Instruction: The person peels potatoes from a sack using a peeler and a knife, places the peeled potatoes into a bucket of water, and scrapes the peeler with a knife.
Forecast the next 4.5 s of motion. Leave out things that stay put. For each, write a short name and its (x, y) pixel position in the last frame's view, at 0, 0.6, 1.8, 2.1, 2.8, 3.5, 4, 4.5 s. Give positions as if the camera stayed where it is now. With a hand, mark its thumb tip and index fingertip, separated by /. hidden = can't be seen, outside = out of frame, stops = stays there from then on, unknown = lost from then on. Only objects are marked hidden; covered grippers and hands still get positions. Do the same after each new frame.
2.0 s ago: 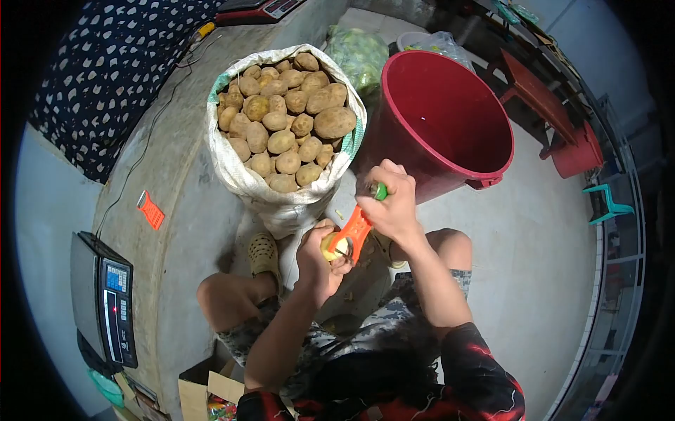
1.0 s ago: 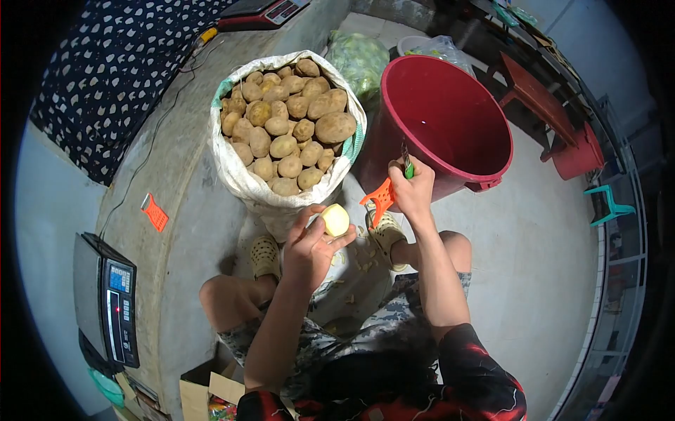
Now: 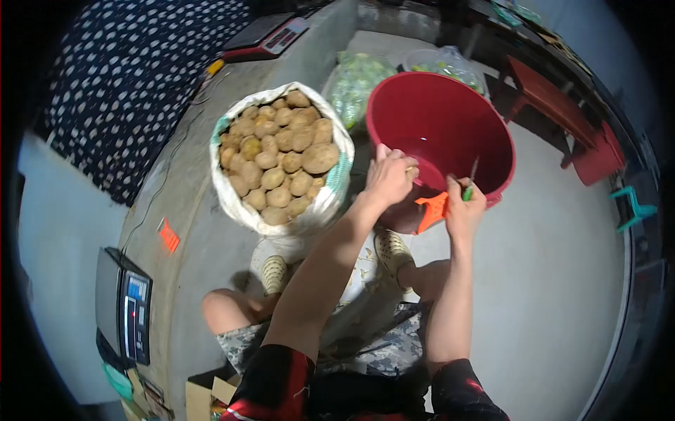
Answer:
orange peeler: (431, 210) (297, 235) (205, 197) (295, 214) (309, 217) stops
green-handled knife: (470, 186) (352, 205) (351, 213) (339, 241) (359, 219) stops
left hand: (415, 169)/(414, 163) (279, 245)/(290, 239) (196, 212)/(211, 196) (302, 243)/(302, 205) (267, 221)/(277, 223) (275, 227)/(279, 217) (276, 223)/(282, 223) (273, 221)/(280, 224)
right hand: (450, 178)/(448, 190) (332, 203)/(342, 196) (331, 219)/(340, 208) (311, 249)/(319, 224) (331, 217)/(335, 213) stops

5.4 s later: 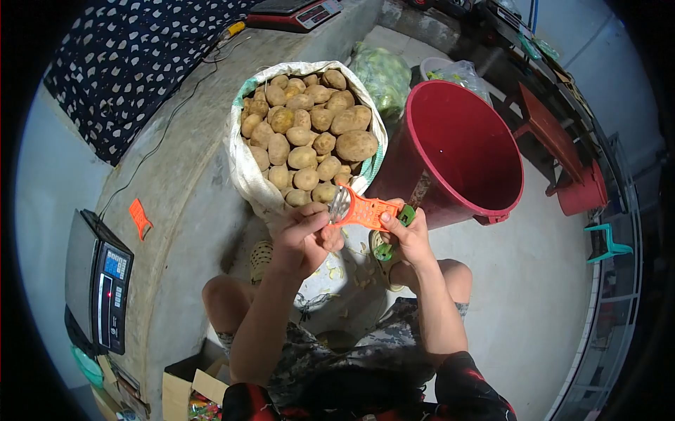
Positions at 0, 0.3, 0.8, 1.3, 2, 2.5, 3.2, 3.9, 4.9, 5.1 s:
orange peeler: (364, 210) (365, 214) (369, 209) (397, 203) (412, 222) (395, 232) (389, 227) (396, 221) (393, 225) (379, 250)
green-handled knife: (407, 214) (406, 214) (409, 211) (431, 203) (445, 204) (421, 203) (410, 194) (421, 190) (420, 193) (408, 211)
oval potato: (302, 157) (302, 157) (302, 157) (302, 157) (308, 155) (372, 234) (364, 258) (357, 271) (348, 263) (360, 258)
left hand: (324, 215)/(324, 221) (327, 224)/(329, 222) (335, 218)/(339, 217) (371, 212)/(367, 216) (318, 157)/(296, 144) (372, 254)/(367, 217) (363, 278)/(362, 239) (359, 299)/(366, 251) (349, 283)/(350, 243) (362, 282)/(355, 238)
right hand: (382, 213)/(380, 214) (381, 213)/(379, 214) (386, 208)/(385, 195) (409, 195)/(416, 193) (437, 195)/(436, 199) (416, 203)/(418, 201) (405, 197)/(410, 201) (412, 192)/(416, 198) (408, 194)/(415, 201) (398, 209)/(405, 211)

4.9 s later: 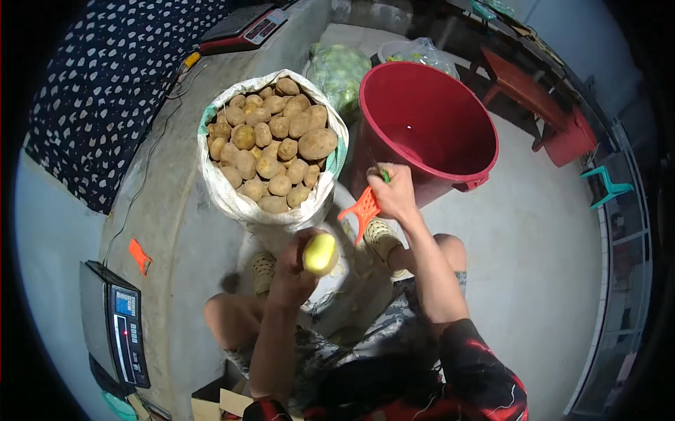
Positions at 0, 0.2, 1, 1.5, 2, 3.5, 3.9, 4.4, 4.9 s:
orange peeler: (363, 210) (348, 236) (355, 231) (355, 234) (350, 237) (367, 225) (369, 213) (363, 229) (354, 245)
green-handled knife: (383, 174) (369, 193) (376, 189) (374, 192) (373, 196) (391, 182) (389, 175) (387, 186) (377, 201)
left hand: (321, 272)/(320, 236) (334, 269)/(323, 230) (326, 265)/(318, 226) (328, 266)/(319, 228) (325, 269)/(315, 223) (337, 276)/(330, 230) (328, 287)/(333, 237) (332, 280)/(331, 233) (335, 279)/(335, 238)
right hand: (370, 178)/(380, 183) (357, 193)/(367, 194) (363, 193)/(373, 195) (363, 195)/(378, 197) (358, 198)/(373, 200) (376, 186)/(380, 191) (375, 184)/(383, 187) (372, 192)/(380, 194) (363, 201)/(376, 198)

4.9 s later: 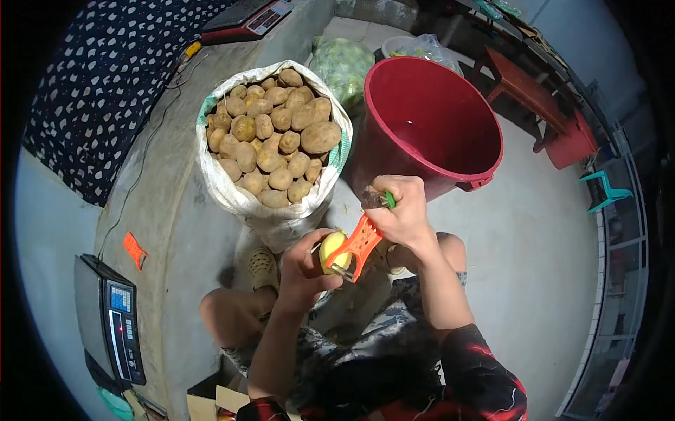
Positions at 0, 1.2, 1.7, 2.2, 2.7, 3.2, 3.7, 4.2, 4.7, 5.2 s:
orange peeler: (359, 244) (372, 222) (365, 234) (361, 240) (362, 245) (355, 247) (356, 241) (358, 246) (364, 216) (364, 231)
green-handled knife: (384, 199) (395, 177) (387, 185) (386, 193) (390, 198) (385, 202) (387, 195) (388, 202) (389, 177) (388, 184)
oval potato: (334, 254) (332, 257) (332, 256) (330, 254) (332, 254) (327, 253) (332, 253) (334, 258) (326, 265) (324, 260)
left hand: (340, 281)/(339, 236) (333, 287)/(337, 235) (337, 283)/(331, 231) (333, 284)/(327, 232) (330, 279)/(329, 233) (324, 275)/(325, 230) (329, 280)/(334, 231) (337, 286)/(337, 235) (322, 291)/(332, 240) (323, 289)/(325, 231)
right hand: (370, 198)/(382, 196) (381, 183)/(388, 190) (372, 193)/(380, 198) (369, 197)/(381, 201) (373, 201)/(386, 202) (366, 202)/(383, 203) (366, 200)/(385, 203) (371, 200)/(383, 201) (372, 183)/(386, 189) (367, 189)/(383, 197)

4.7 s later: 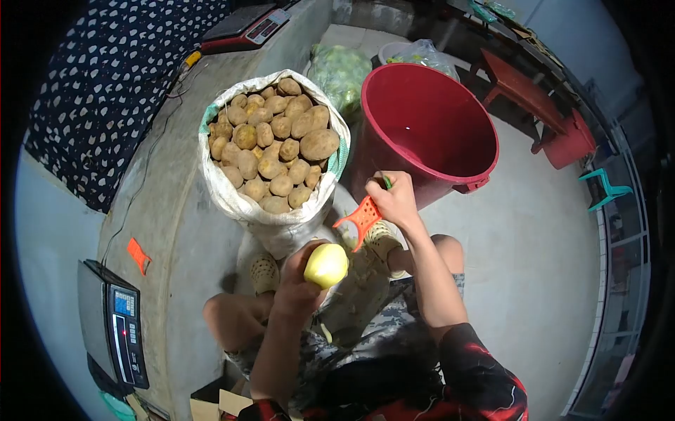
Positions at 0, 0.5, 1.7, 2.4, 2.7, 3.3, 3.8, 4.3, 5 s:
orange peeler: (362, 219) (362, 233) (364, 215) (355, 219) (348, 225) (334, 246) (348, 217) (348, 220) (343, 247)
green-handled knife: (385, 181) (384, 187) (394, 176) (379, 183) (372, 185) (363, 208) (381, 186) (377, 187) (357, 201)
oval potato: (326, 265) (324, 260) (323, 269) (313, 262) (315, 259) (312, 253) (303, 253) (298, 240) (323, 259)
left hand: (322, 290)/(331, 242) (323, 287)/(324, 233) (317, 275)/(328, 232) (298, 246)/(313, 249) (301, 244)/(312, 244) (290, 237)/(303, 238) (291, 239)/(303, 236) (288, 230)/(301, 231) (312, 244)/(317, 245)
right hand: (369, 187)/(383, 192) (364, 193)/(380, 200) (376, 180)/(383, 192) (363, 187)/(373, 194) (358, 190)/(371, 196) (348, 204)/(361, 208) (363, 184)/(373, 187) (363, 190)/(372, 194) (347, 208)/(360, 209)

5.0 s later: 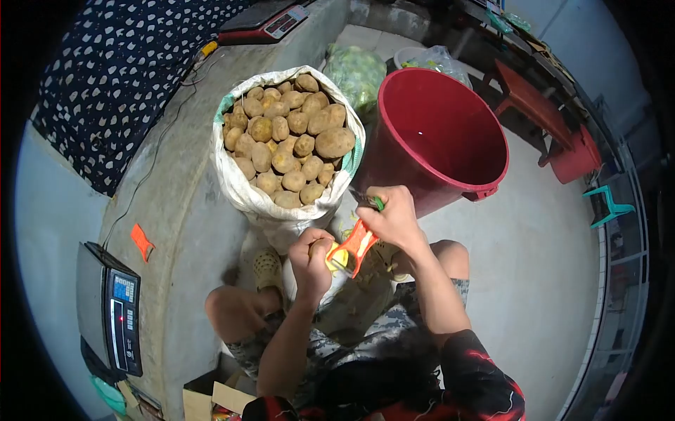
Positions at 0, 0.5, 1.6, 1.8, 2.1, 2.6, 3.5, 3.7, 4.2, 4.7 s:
orange peeler: (355, 245) (365, 222) (357, 247) (369, 222) (376, 217) (450, 198) (450, 201) (442, 201) (413, 209) (367, 227)
green-handled knife: (372, 201) (391, 185) (384, 209) (396, 187) (397, 183) (479, 175) (482, 180) (474, 175) (441, 180) (381, 189)
oval potato: (334, 256) (330, 257) (335, 259) (333, 261) (334, 263) (407, 163) hidden hidden hidden hidden
round brown potato: (304, 145) (304, 145) (304, 145) (304, 145) (304, 145) (304, 145) (304, 145) (305, 145) (307, 174) (345, 236)
left hand: (325, 241)/(330, 242) (320, 239)/(329, 242) (322, 241)/(329, 248) (323, 245)/(332, 249) (325, 246)/(337, 248) (413, 165)/(405, 152) (367, 151)/(367, 139) (311, 150)/(304, 135) (322, 180)/(308, 157) (352, 252)/(344, 222)
right hand: (363, 207)/(374, 209) (373, 191)/(385, 195) (367, 214)/(372, 208) (377, 195)/(385, 191) (384, 189)/(390, 187) (463, 166)/(458, 175) (466, 170)/(466, 186) (457, 172)/(459, 186) (426, 176)/(429, 186) (372, 182)/(380, 194)

